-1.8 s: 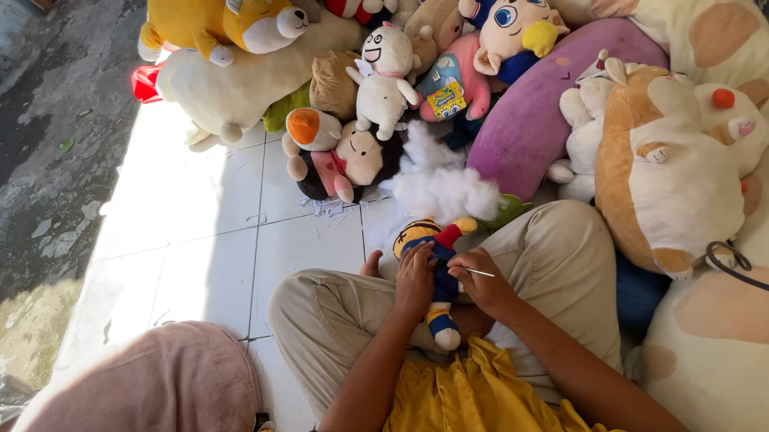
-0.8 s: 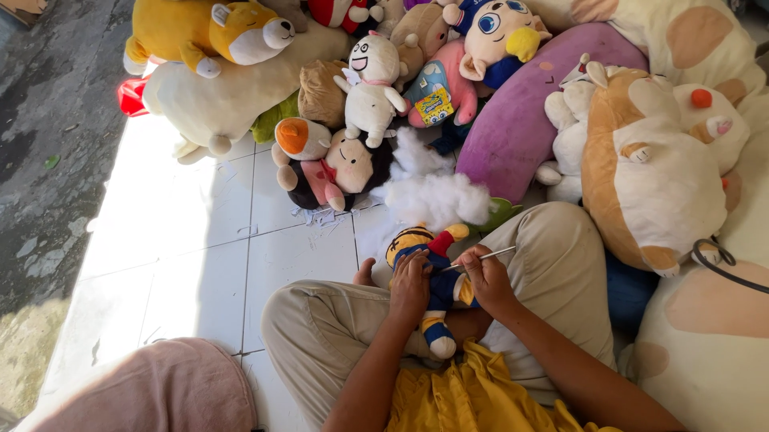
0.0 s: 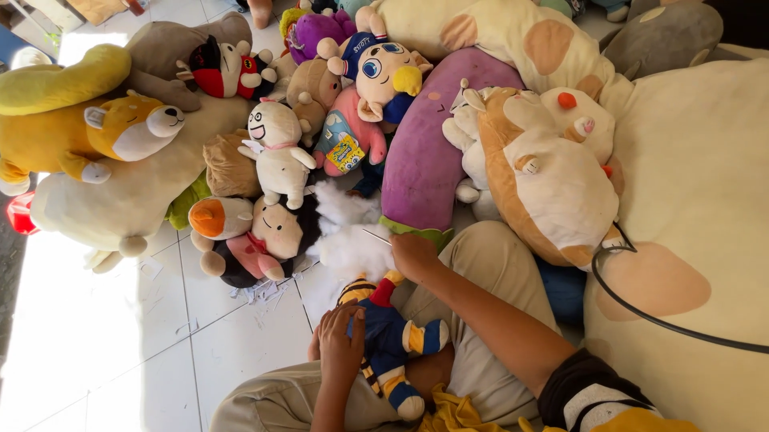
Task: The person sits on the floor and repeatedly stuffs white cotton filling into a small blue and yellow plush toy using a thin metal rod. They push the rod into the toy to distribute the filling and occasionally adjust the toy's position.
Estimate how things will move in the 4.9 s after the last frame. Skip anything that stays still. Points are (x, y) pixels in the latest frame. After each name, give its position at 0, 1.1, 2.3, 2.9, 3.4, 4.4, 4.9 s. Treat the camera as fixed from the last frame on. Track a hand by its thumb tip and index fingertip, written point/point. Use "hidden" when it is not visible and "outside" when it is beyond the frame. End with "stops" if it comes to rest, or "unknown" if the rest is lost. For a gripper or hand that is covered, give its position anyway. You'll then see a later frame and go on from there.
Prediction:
thin metal rod: (390, 242) (408, 246) (410, 245) (415, 227) (400, 246) (386, 311) (390, 294)
left hand: (359, 315)/(362, 310) (341, 264)/(341, 262) (375, 261)/(372, 259) (386, 260)/(372, 236) (377, 266)/(379, 264) (366, 316)/(383, 321) (381, 321)/(390, 327)
right hand: (399, 252)/(397, 252) (387, 253)/(390, 251) (387, 244)/(388, 242) (395, 220)/(390, 217) (382, 262)/(380, 255) (379, 313)/(380, 318) (380, 317)/(378, 311)

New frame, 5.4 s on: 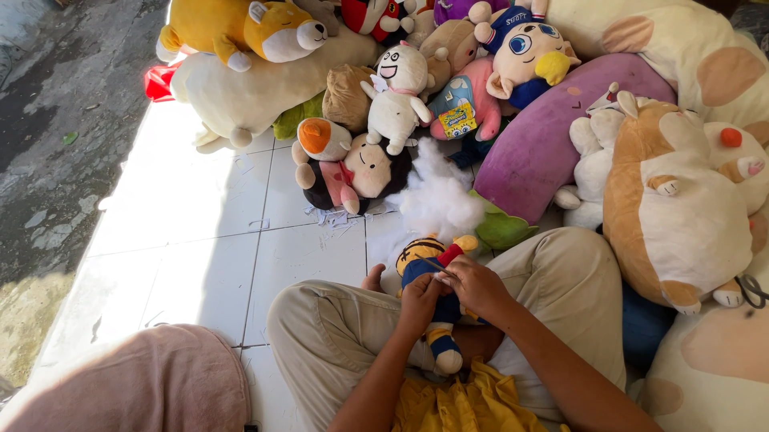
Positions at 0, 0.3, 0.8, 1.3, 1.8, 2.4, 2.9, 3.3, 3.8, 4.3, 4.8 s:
thin metal rod: (454, 272) (446, 280) (448, 276) (455, 277) (483, 249) (462, 268) (465, 291) (459, 275) (515, 298) (484, 302) (513, 295)
left hand: (439, 276)/(447, 288) (432, 276)/(445, 289) (441, 274)/(451, 284) (441, 279)/(448, 286) (430, 271)/(432, 268) (429, 273)/(427, 275) (429, 270)/(430, 275) (428, 270)/(430, 274) (431, 283)/(426, 278) (431, 275)/(430, 275) (430, 273)/(430, 272)
right hand: (444, 276)/(445, 280) (443, 278)/(444, 277) (449, 277)/(450, 283) (441, 283)/(435, 278) (468, 254)/(470, 254) (447, 270)/(447, 265) (443, 289)/(446, 290) (450, 279)/(444, 270) (495, 297)/(482, 291) (464, 297)/(456, 290) (501, 284)/(483, 290)

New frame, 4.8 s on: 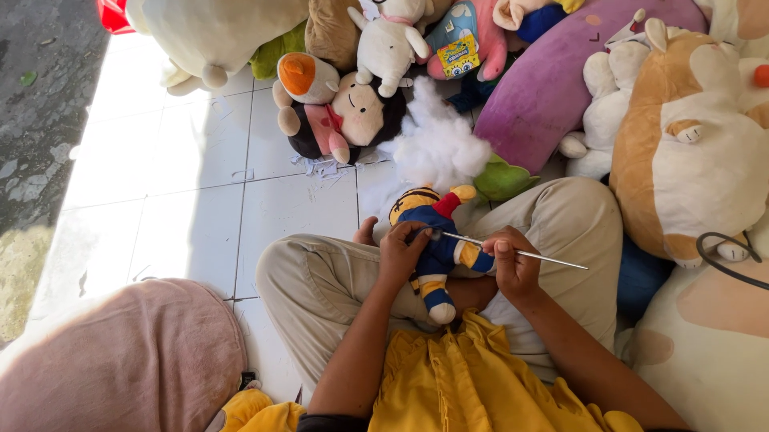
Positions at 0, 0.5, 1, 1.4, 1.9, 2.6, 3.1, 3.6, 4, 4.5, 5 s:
thin metal rod: (514, 251) (500, 247) (486, 238) (481, 250) (484, 240) (495, 230) (480, 119) (460, 157) (469, 149) (457, 154) (466, 144)
left hand: (427, 228)/(427, 227) (428, 227)/(427, 227) (434, 228)/(432, 229) (434, 229)/(433, 231) (439, 234)/(439, 234) (441, 236)/(441, 238) (436, 217)/(433, 215) (446, 176)/(439, 147) (440, 166)/(437, 162) (437, 163)/(436, 161) (462, 171)/(445, 131)
right hand: (503, 240)/(483, 246) (480, 238)/(470, 239) (453, 236)/(445, 241) (454, 241)/(449, 243) (455, 237)/(450, 247) (469, 226)/(456, 240) (464, 117)/(473, 143) (451, 162)/(456, 170) (459, 155)/(454, 155) (451, 156)/(447, 151) (443, 152)/(439, 148)

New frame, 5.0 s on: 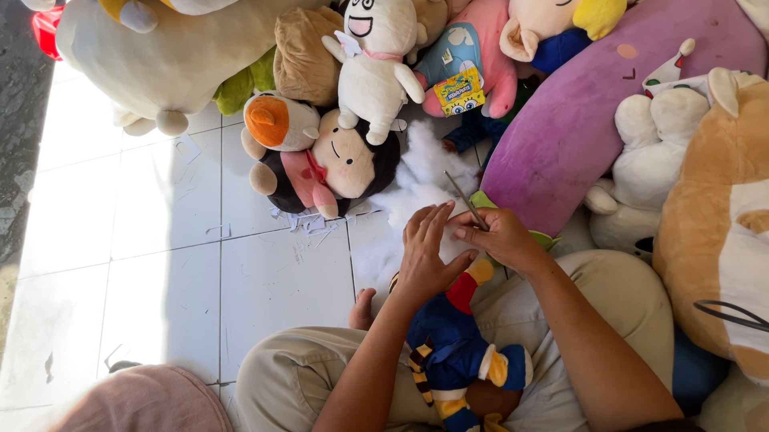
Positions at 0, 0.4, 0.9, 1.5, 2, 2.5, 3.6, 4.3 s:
small blue and yellow plush tiger: (449, 343) (449, 343) (449, 343) (449, 343) (449, 343) (449, 343) (437, 347) (439, 355)
thin metal rod: (481, 221) (482, 215) (505, 196) (500, 195) (526, 211) (498, 274) (462, 331) (462, 338)
white cotton filling: (427, 204) (428, 208) (429, 210) (429, 211) (426, 214) (426, 226) stops
left hand: (477, 251)/(453, 203) (455, 232)/(454, 230) (446, 230)/(443, 228) (448, 235)/(446, 233) (443, 243)/(434, 226) (473, 319)/(461, 296) (438, 327)/(446, 327) (436, 334)/(454, 338)
right hand: (452, 231)/(446, 223) (463, 216)/(459, 216) (483, 199)/(480, 195) (485, 195)/(482, 192) (501, 212)/(494, 197) (478, 287)/(473, 265) (451, 342)/(440, 322) (456, 335)/(454, 333)

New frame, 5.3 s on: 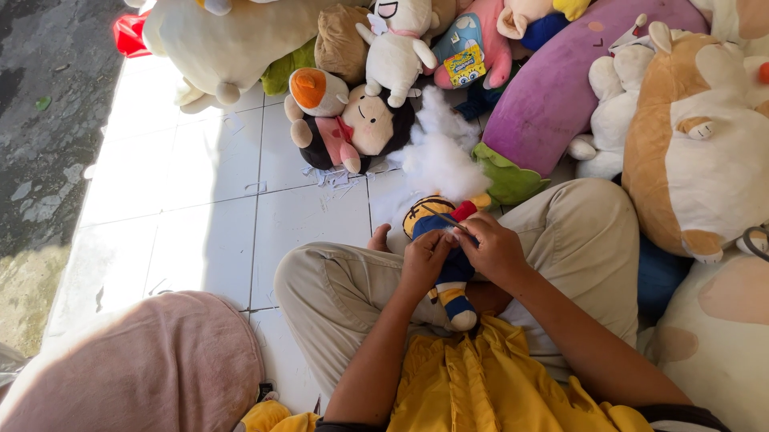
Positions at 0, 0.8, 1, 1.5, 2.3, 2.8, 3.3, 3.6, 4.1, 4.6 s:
thin metal rod: (466, 233) (476, 220) (469, 233) (470, 234) (474, 228) (474, 244) (473, 230) (472, 231) (478, 222) (479, 241)
right hand: (458, 233)/(459, 231) (463, 229)/(454, 217) (455, 242)/(451, 234) (457, 237)/(452, 235) (461, 228)/(460, 223) (456, 236)/(453, 232) (457, 234)/(457, 232) (458, 232)/(459, 229) (472, 223)/(477, 227) (462, 238)/(468, 239)

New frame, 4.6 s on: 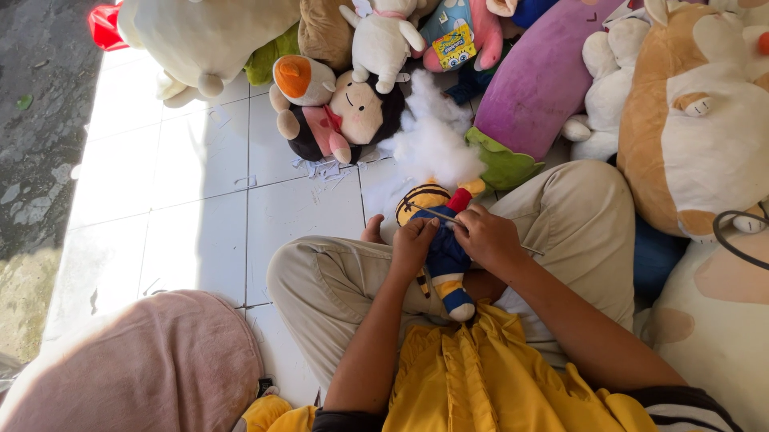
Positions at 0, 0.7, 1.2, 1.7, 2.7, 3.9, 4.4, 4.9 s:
thin metal rod: (473, 228) (464, 238) (528, 191) (495, 210) (502, 191) (485, 148) (471, 147) (481, 137)
left hand: (432, 219)/(438, 230) (436, 217)/(440, 231) (429, 214)/(437, 227) (431, 213)/(437, 224) (440, 218)/(444, 225) (463, 167)/(458, 156) (453, 164)/(451, 162) (453, 167)/(451, 164)
right hand: (456, 225)/(462, 226) (458, 241)/(460, 246) (511, 192)/(492, 200) (471, 207)/(469, 215) (483, 188)/(475, 211) (465, 149)/(464, 151) (457, 161)/(455, 141) (470, 145)/(468, 146)

